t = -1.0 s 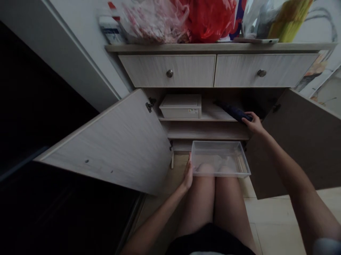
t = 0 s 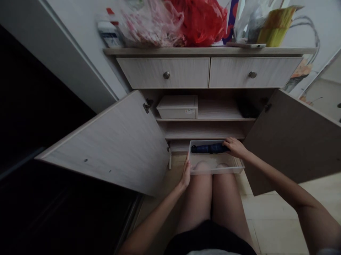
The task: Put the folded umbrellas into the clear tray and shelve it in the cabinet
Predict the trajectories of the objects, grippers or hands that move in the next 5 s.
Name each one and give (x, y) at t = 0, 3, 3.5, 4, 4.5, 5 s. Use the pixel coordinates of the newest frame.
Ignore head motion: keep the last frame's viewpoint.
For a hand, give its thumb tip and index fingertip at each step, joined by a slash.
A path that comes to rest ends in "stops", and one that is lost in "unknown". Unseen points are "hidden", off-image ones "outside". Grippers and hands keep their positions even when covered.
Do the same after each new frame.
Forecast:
black patterned folded umbrella: (251, 108) (251, 108) (246, 107) (235, 113) (217, 161) (214, 165)
right hand: (224, 153)/(222, 148) (243, 123)/(242, 119) (244, 116)/(253, 111) (245, 120)/(246, 120) (238, 157)/(236, 156) (237, 165)/(232, 163)

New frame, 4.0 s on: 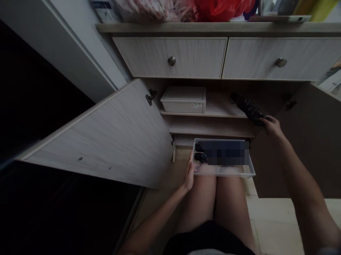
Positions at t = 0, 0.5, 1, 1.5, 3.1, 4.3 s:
clear plastic tray: (223, 158) (224, 159) (224, 159) (224, 159) (225, 159) (245, 124)
black patterned folded umbrella: (249, 110) (226, 165) (221, 167) (225, 168) stops
white plastic drawer casing: (184, 100) (184, 100) (184, 100) (184, 100) hidden (191, 116)
right hand: (260, 118)/(261, 118) (251, 163)/(248, 161) (248, 170)/(241, 167) (250, 152)/(235, 155) (252, 156)/(243, 155) (270, 122)/(261, 122)

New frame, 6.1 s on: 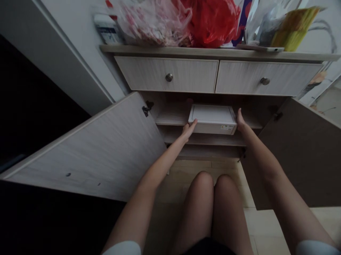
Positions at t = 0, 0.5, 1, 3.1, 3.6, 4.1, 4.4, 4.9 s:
white plastic drawer casing: (213, 119) (213, 116) (212, 113) (212, 107) (212, 107) (212, 107) (212, 107) hidden
light wood cabinet door: (104, 151) (104, 151) (104, 151) (104, 151) (109, 152) (157, 148) (174, 133) (177, 128)
light wood cabinet door: (299, 152) (299, 152) (299, 152) (299, 152) (290, 152) (277, 151) (257, 136) (248, 131)
left hand: (196, 119)/(193, 122) (202, 133)/(200, 122) (204, 127)/(199, 116) (152, 160)/(132, 153) (53, 195)/(56, 167) (152, 171)/(149, 170) (192, 146)/(190, 146) (206, 127)/(204, 128)
right hand: (240, 105)/(228, 109) (221, 134)/(222, 123) (217, 130)/(224, 119) unknown

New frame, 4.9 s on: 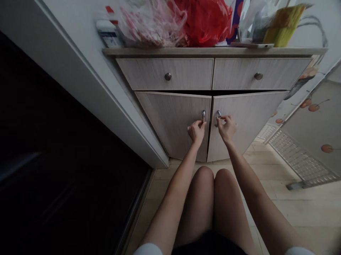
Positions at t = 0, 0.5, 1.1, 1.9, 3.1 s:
left hand: (204, 123)/(203, 124) (206, 118)/(204, 118) (206, 115)/(205, 116) (194, 123)/(191, 113) (208, 116)/(203, 112)
right hand: (219, 117)/(220, 119) (216, 111)/(217, 113) (215, 110)/(216, 112) (232, 126)/(232, 110) (213, 113)/(213, 110)

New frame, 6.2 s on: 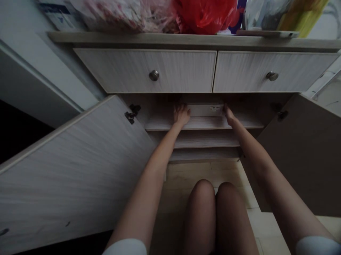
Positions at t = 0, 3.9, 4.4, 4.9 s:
white plastic drawer casing: (204, 109) (172, 114) stops
left hand: (189, 110)/(187, 104) (168, 117)/(165, 111) stops
right hand: (223, 103)/(218, 105) (212, 114)/(210, 100) unknown

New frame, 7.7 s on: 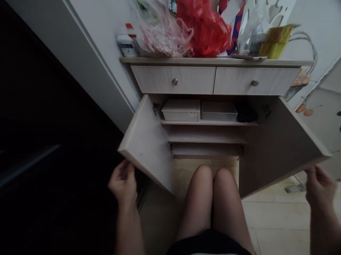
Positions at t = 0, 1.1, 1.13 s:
light wood cabinet door: (149, 145) (181, 127) (181, 127)
left hand: (132, 162)/(128, 160) (207, 118)/(206, 117) (207, 118)/(206, 117)

